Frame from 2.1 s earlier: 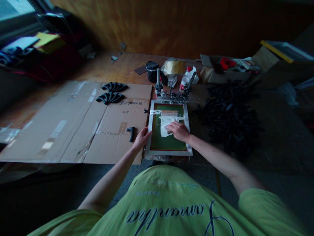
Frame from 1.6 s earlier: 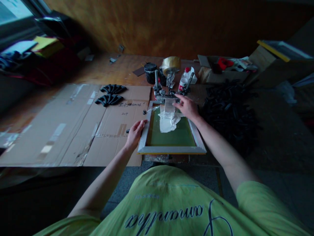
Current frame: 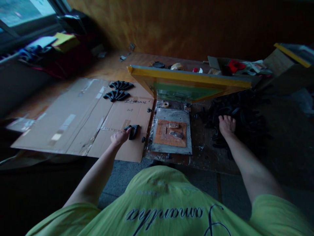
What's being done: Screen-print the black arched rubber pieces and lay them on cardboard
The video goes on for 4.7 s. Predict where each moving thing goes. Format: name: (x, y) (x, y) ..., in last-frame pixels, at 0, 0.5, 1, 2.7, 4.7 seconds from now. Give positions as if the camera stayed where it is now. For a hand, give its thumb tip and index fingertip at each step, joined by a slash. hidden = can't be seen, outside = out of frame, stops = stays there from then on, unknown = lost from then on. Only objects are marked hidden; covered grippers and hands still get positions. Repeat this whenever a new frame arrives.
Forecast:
screen-printing frame with green mesh: (183, 86) (183, 89) (170, 129) (179, 88) (181, 86)
black arched rubber piece: hidden (168, 131) hidden (173, 129) (124, 132)
left hand: (131, 128)/(127, 134) (139, 82)/(149, 87) (154, 131)/(151, 125) (148, 93)/(149, 98) (138, 114)/(137, 120)
right hand: (218, 119)/(214, 120) (174, 132)/(169, 129) (181, 116)/(182, 108) (176, 130)/(178, 130) (199, 128)/(198, 126)

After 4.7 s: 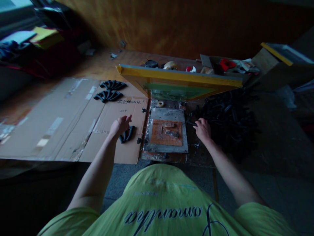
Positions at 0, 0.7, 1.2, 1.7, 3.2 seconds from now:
screen-printing frame with green mesh: (175, 85) (177, 85) (169, 127) (167, 128) (179, 84)
small squeegee: (165, 110) (165, 110) (165, 110) (164, 120) hidden
black arched rubber piece: (192, 124) (167, 129) hidden hidden (167, 129)
left hand: (132, 115)/(132, 121) (127, 76)/(138, 83) (144, 121)/(147, 122) (149, 132)/(147, 127) (135, 88)/(142, 90)
right hand: (195, 126)/(194, 125) (168, 129)/(171, 124) (191, 114)/(189, 113) (168, 124)/(168, 124) (173, 129)/(175, 129)

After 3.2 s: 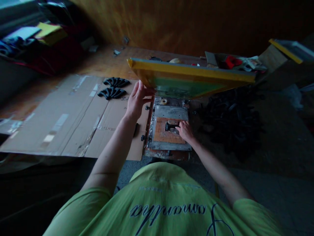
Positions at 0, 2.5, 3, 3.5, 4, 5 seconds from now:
screen-printing frame with green mesh: (184, 82) hidden hidden (175, 115) (182, 85) (182, 85)
small squeegee: hidden (172, 127) (173, 132) (176, 91) stops
black arched rubber piece: (171, 127) (118, 133) stops
right hand: (176, 127)/(179, 127) (175, 129)/(172, 129) (174, 133)/(170, 133) (194, 103)/(194, 100) (172, 126)/(173, 128) (196, 117)/(194, 116)

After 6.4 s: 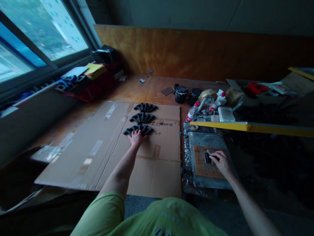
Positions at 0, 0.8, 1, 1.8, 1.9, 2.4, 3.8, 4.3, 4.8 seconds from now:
screen-printing frame with green mesh: (245, 127) (233, 150) (220, 160) (210, 156) (210, 156) (210, 156) (234, 116) (226, 117) (226, 117)
small squeegee: (226, 115) (226, 115) (226, 115) (220, 149) (221, 151) (220, 153) hidden hidden hidden
black arched rubber piece: (139, 128) (145, 132) stops
black arched rubber piece: (134, 129) (141, 133) stops
black arched rubber piece: (128, 132) (136, 135) stops
black arched rubber piece: (210, 158) hidden hidden hidden hidden hidden (210, 157) (194, 161) (170, 161)
left hand: (147, 135)/(142, 131) (204, 139)/(202, 142) (203, 160)/(191, 151) (194, 161)/(188, 154) (194, 161)/(188, 154) (195, 161)/(189, 153) (207, 124)/(206, 123) (197, 157)/(197, 161) (176, 156)/(171, 160)
right hand: (210, 156)/(210, 156) (242, 150)/(235, 147) (235, 142)/(234, 132) (218, 151)/(218, 150) (216, 153)/(215, 150) (218, 156)/(214, 156) (218, 155)/(222, 155) (223, 158)/(221, 158) (250, 157)/(246, 156)

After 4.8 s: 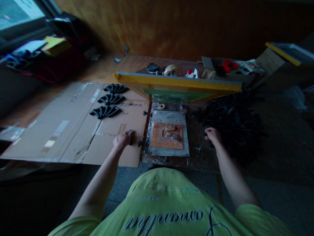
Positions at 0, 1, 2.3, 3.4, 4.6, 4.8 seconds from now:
screen-printing frame with green mesh: (174, 90) (167, 131) (175, 107) (178, 87) (168, 131) (168, 130)
small squeegee: hidden (167, 118) (170, 93) hidden (165, 117) (162, 122)
black arched rubber piece: (208, 133) hidden (168, 134) (125, 136) stops
left hand: (134, 131)/(131, 135) (150, 134)/(148, 129) (130, 99)/(142, 101) (130, 134)/(128, 143) (149, 136)/(146, 131) (149, 136)/(148, 132)
right hand: (205, 131)/(203, 131) (170, 120)/(169, 114) unknown

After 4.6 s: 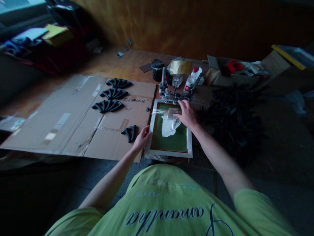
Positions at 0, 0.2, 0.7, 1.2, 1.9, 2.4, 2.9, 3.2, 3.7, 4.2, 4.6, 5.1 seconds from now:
screen-printing frame with green mesh: (170, 128) (171, 128) (170, 129) (175, 121) (185, 86) (185, 86) (185, 86) (185, 86) (183, 108) (170, 129) stops
small squeegee: (173, 114) (170, 119) (171, 131) (175, 98) (175, 98) (175, 98) (175, 98) (175, 98) (175, 98) (170, 117) (173, 131) (170, 116)
black arched rubber piece: hidden hidden hidden hidden (158, 131) (137, 133) (121, 136) stops
left hand: (152, 133)/(150, 127) (152, 133)/(151, 129) (153, 133)/(152, 130) (144, 114)/(150, 116) (162, 131)/(165, 135) unknown
right hand: (177, 113)/(179, 104) (172, 125)/(171, 124) (174, 132)/(171, 132) (193, 101)/(194, 98) (166, 135)/(166, 136) (214, 131)/(219, 135) (191, 131)/(196, 127) (170, 130)/(168, 127) (185, 123)/(184, 121) (170, 120)/(172, 117) (173, 134)/(173, 134) (171, 121)/(169, 113)

